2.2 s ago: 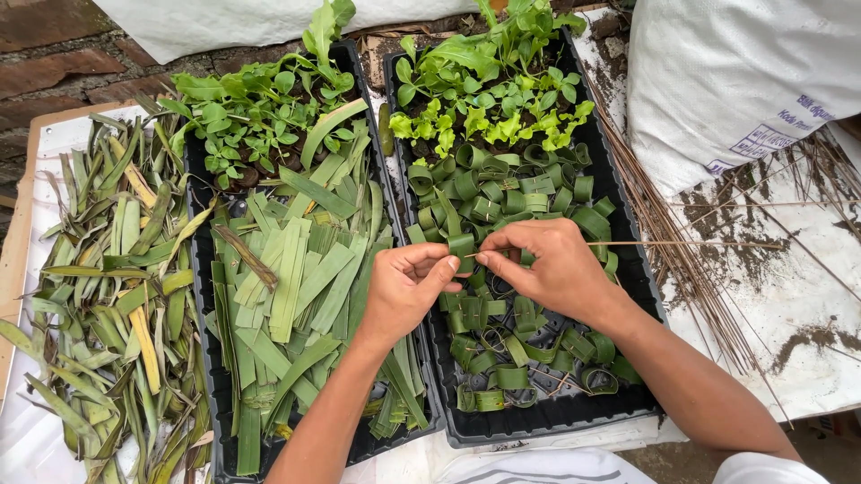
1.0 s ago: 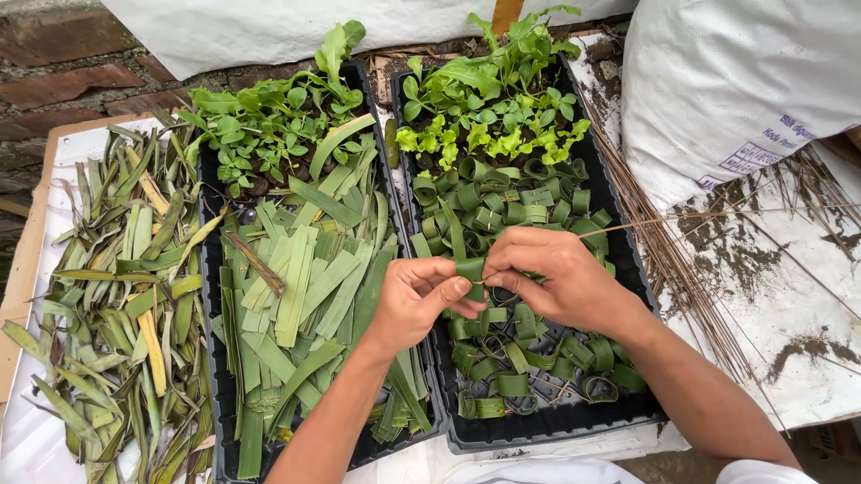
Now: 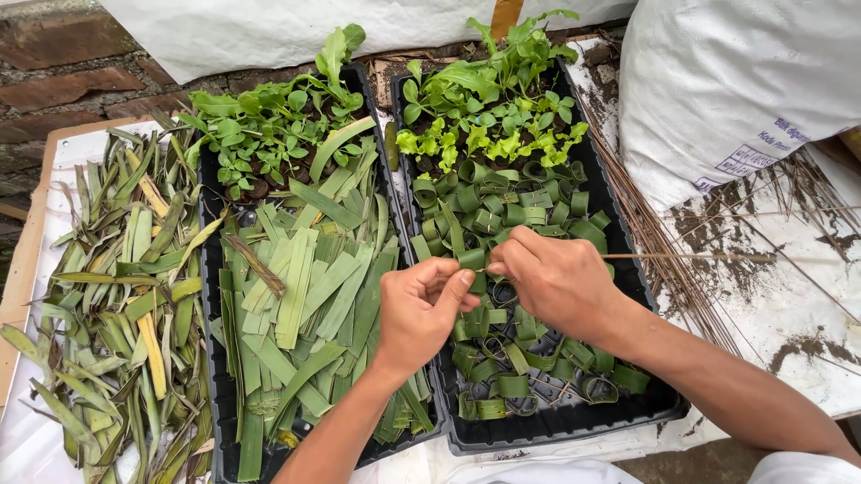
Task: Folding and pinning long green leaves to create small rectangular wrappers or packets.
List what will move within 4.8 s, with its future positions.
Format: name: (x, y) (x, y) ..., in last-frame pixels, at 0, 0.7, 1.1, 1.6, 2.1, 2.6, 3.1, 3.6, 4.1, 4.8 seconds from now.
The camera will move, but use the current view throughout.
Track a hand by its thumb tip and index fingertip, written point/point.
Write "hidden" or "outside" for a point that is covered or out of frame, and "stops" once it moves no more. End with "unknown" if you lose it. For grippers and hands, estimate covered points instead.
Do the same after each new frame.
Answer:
green leaf strip: (472, 262) (474, 278) (484, 274) (481, 273) (477, 262) (472, 268) (465, 245) hidden hidden hidden
thin brown pinning stick: (627, 255) (634, 258) (645, 284) (660, 266) (655, 253) (637, 235) (674, 237) (712, 252) (719, 281) hidden
left hand: (470, 275)/(473, 285) (467, 276)/(471, 286) (475, 281)/(482, 291) (473, 280)/(480, 287) (473, 272)/(479, 278) (470, 268)/(475, 275) (458, 257)/(460, 254) (350, 232)/(358, 221) (342, 290)/(336, 283) (425, 214)/(425, 204)
right hand: (492, 259)/(508, 270) (505, 272)/(499, 277) (504, 280)/(530, 308) (510, 274)/(505, 277) (503, 266)/(498, 263) (506, 266)/(497, 261) (542, 241)/(539, 252) (604, 256)/(581, 244) (594, 286)/(574, 276) (538, 310)/(531, 289)

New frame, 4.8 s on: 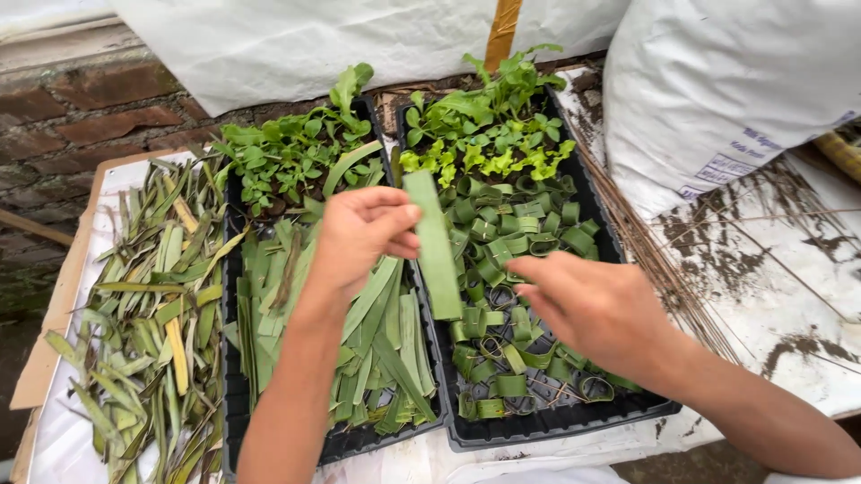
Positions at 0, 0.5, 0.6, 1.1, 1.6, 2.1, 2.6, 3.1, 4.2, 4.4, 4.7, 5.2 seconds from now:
green leaf strip: (433, 245) (489, 258) (489, 262) (494, 262) (492, 273) (478, 230) (471, 235) (462, 237) (469, 256) (472, 259) (472, 259) (456, 249)
thin brown pinning stick: hidden hidden hidden (540, 267) hidden hidden hidden hidden (616, 288) (613, 291) (609, 304) (610, 290)
left hand: (417, 215)/(417, 207) (475, 243)/(484, 239) (473, 251)/(486, 253) (469, 257)/(486, 265) (477, 271)/(488, 281) (479, 254)/(475, 235) (475, 256)/(479, 248) (472, 252)/(483, 241) (465, 271)/(483, 269) (464, 274)/(483, 272) (464, 275)/(485, 272) (454, 264)/(469, 257)
right hand: (517, 295)/(511, 276) (508, 275)/(495, 273) (507, 276)/(496, 271) (502, 279)/(506, 294) (508, 275)/(492, 290) (489, 240)/(483, 245) (486, 241)/(480, 243) (510, 233)/(492, 220) (493, 266)/(490, 278) (493, 270)/(491, 283) (490, 268)/(487, 280) (488, 261)/(486, 266)

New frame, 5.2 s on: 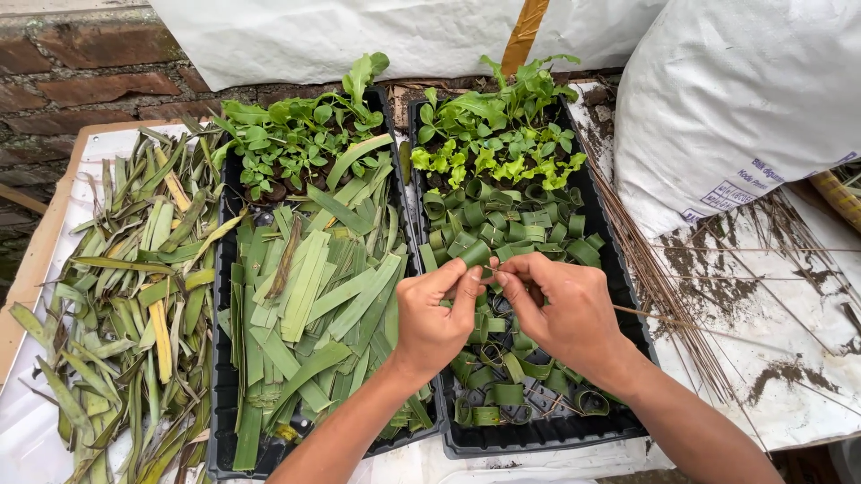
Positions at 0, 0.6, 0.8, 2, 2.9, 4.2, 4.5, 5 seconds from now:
green leaf strip: (475, 255) (475, 253) (475, 255) (486, 274) (480, 265) (491, 274) (493, 272) (497, 270)
thin brown pinning stick: (632, 311) hidden hidden (629, 256) (639, 273) (625, 249) (632, 253) (635, 303)
left hand: (471, 271)/(487, 265) (472, 272)/(481, 261) (476, 272)/(484, 260) (495, 291)/(500, 277) (492, 279)/(490, 267) (503, 293)/(501, 274) (501, 296)/(494, 273) (491, 287)/(484, 285)
right hand: (508, 271)/(506, 276) (502, 274)/(499, 281) (503, 272)/(498, 278) (516, 286)/(510, 297) (520, 274)/(520, 282) (508, 287)/(507, 294) (515, 284)/(517, 289) (515, 273)/(521, 296)

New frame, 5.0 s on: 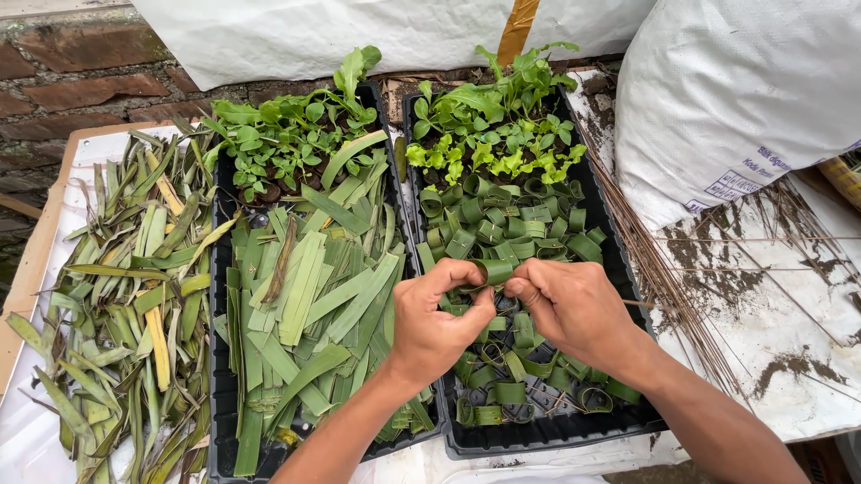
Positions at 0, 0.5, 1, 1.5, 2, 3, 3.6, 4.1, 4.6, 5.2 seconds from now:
green leaf strip: (495, 272) (478, 262) (484, 263) (477, 256) (476, 257) (485, 260) (505, 267) (494, 263) (504, 265) (504, 261)
thin brown pinning stick: (638, 304) (692, 299) (665, 327) (626, 334) (627, 344) hidden hidden hidden hidden hidden
left hand: (489, 289)/(481, 288) (478, 284)/(470, 273) (499, 284)/(491, 257) (488, 272)/(484, 255) (486, 271)/(482, 255) (495, 280)/(480, 259) (493, 280)/(517, 265) (481, 272)/(487, 266) (494, 279)/(491, 256) (500, 285)/(493, 267)
right hand: (513, 274)/(520, 298) (556, 241)/(552, 245) (518, 279)/(515, 272) (510, 284)/(510, 290) (501, 284)/(497, 283) (517, 265)/(507, 270) (512, 271)/(514, 264) (516, 275)/(509, 262) (514, 274)/(513, 263) (509, 276)/(513, 265)

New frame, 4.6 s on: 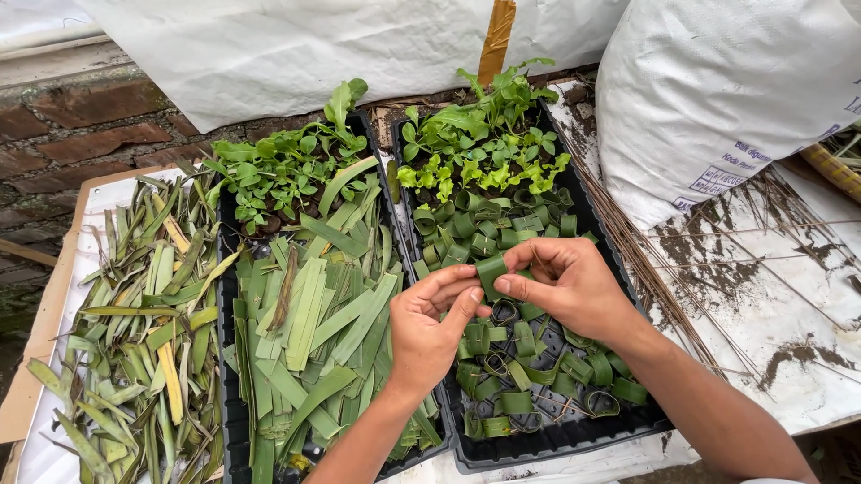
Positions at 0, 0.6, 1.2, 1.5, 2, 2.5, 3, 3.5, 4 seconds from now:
green leaf strip: (492, 276) (492, 272) (490, 281) (490, 286) (481, 281) (473, 281) (474, 282) (479, 290) (471, 280)
left hand: (483, 291)/(479, 268) (489, 296)/(481, 279) (501, 306)/(492, 283) (500, 307)/(502, 291) (489, 300)/(495, 276) (484, 298)/(487, 273) (475, 295)/(489, 278) (476, 302)/(495, 306) (465, 292)/(486, 289)
right hand: (504, 284)/(502, 274) (498, 286)/(501, 276) (499, 289)/(500, 286) (499, 295)/(499, 293) (517, 277)/(502, 280) (500, 295)/(496, 299) (505, 295)/(504, 307) (499, 300)/(498, 314) (497, 287)/(488, 287)

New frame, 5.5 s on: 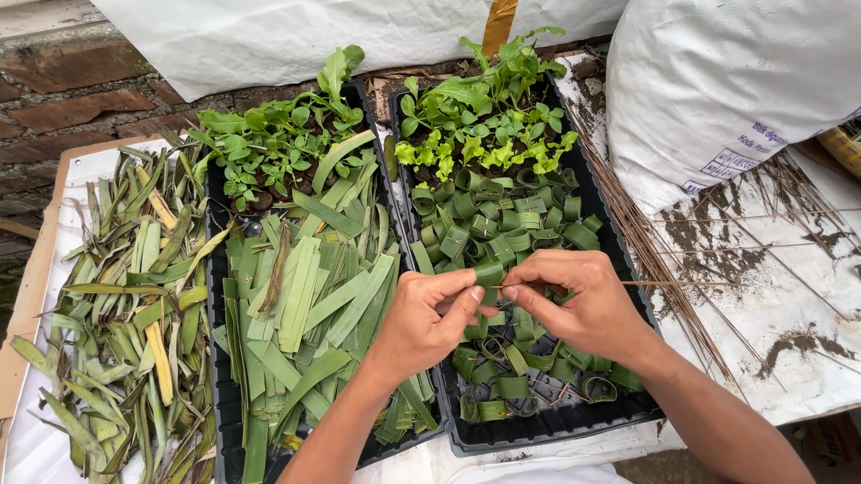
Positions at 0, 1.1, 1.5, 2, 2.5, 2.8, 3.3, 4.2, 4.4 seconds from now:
green leaf strip: (488, 282) (491, 297) (491, 287) (490, 273) (484, 261) (479, 262) (495, 301) hidden hidden
thin brown pinning stick: (628, 282) (632, 280) (636, 285) (636, 284) (632, 283) (637, 293) (642, 257) (713, 314) (708, 328)
left hand: (477, 292)/(497, 290) (480, 300)/(484, 327) (473, 300)/(497, 297) (480, 289)/(483, 309) (479, 278)/(496, 285) (481, 276)/(496, 281) (500, 309)/(509, 321) (331, 277)/(338, 268) (330, 282)/(334, 279)
right hand: (508, 283)/(502, 292) (506, 300)/(505, 309) (508, 289)/(505, 295) (512, 282)/(506, 287) (509, 268)/(506, 273) (511, 270)/(512, 281) (520, 293)/(515, 307) (645, 313)/(625, 294) (632, 324)/(613, 307)

